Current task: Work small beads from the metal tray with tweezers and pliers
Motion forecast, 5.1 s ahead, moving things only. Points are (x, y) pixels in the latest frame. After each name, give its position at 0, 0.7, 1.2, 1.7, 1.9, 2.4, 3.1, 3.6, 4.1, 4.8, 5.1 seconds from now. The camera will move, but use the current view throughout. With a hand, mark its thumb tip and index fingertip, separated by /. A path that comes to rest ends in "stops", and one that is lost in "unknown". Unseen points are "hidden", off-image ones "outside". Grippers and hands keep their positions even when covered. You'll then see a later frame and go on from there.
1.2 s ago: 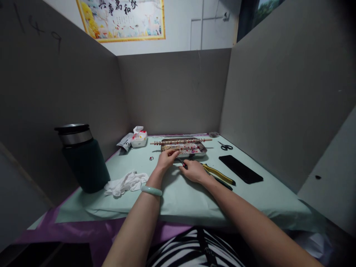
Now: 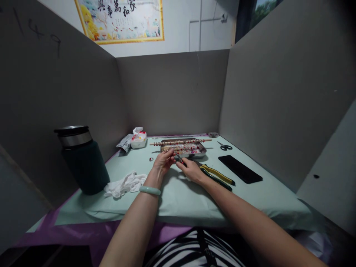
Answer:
left hand: (173, 149)/(173, 151) (180, 153)/(178, 154) (179, 152)/(178, 156) stops

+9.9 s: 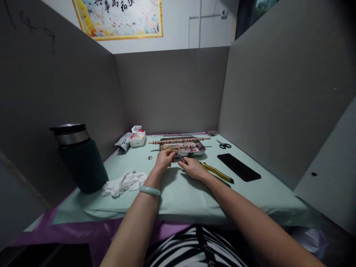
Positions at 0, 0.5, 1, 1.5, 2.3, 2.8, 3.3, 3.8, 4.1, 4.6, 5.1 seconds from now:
small black-handled pliers: (182, 159) (177, 166) (182, 171) (182, 171) (182, 171) (182, 171) (176, 166) (183, 151) (179, 154) (185, 152) (182, 157)
left hand: (175, 153)/(177, 157) (168, 149)/(169, 151) (172, 150)/(173, 156) (172, 150)/(174, 156) (174, 151)/(176, 154) (174, 152)/(175, 153) (171, 151)/(173, 156) (179, 153)/(179, 155) (177, 154)/(179, 155) (176, 149)/(175, 150) (176, 149)/(174, 151)
right hand: (179, 162)/(182, 166) (173, 169)/(181, 163) (212, 157)/(220, 155) (226, 166)/(237, 157) (224, 164)/(235, 160) (188, 168)/(192, 163) (179, 171)/(179, 168) (184, 151)/(180, 149) (172, 160)/(171, 153) (181, 153)/(178, 155) (177, 160)/(181, 162)

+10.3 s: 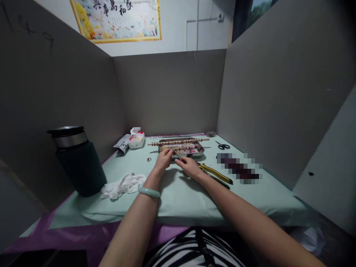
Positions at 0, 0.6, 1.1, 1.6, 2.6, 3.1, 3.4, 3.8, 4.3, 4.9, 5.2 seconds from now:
small black-handled pliers: (180, 158) (181, 159) (181, 160) (181, 159) (181, 159) (181, 159) (184, 156) (183, 158) (179, 165) (182, 160) (182, 160)
small bead piece on wire: hidden hidden hidden hidden hidden hidden (174, 153) (168, 153) (163, 154) (174, 153) (174, 153)
left hand: (175, 150)/(174, 154) (175, 152)/(175, 155) (175, 152)/(174, 157) (174, 153)/(175, 157) (174, 153)/(175, 157) (173, 152)/(176, 157) (174, 151)/(173, 151) (168, 146)/(169, 147) (161, 144)/(163, 147) (177, 152)/(173, 159) (176, 155)/(177, 160)
right hand: (176, 160)/(180, 166) (177, 161)/(181, 166) (177, 162)/(180, 165) (177, 162)/(181, 167) (177, 162)/(182, 167) (177, 162)/(181, 167) (180, 156)/(186, 163) (178, 158)/(183, 164) (173, 169)/(178, 170) (177, 162)/(181, 164) (177, 162)/(181, 165)

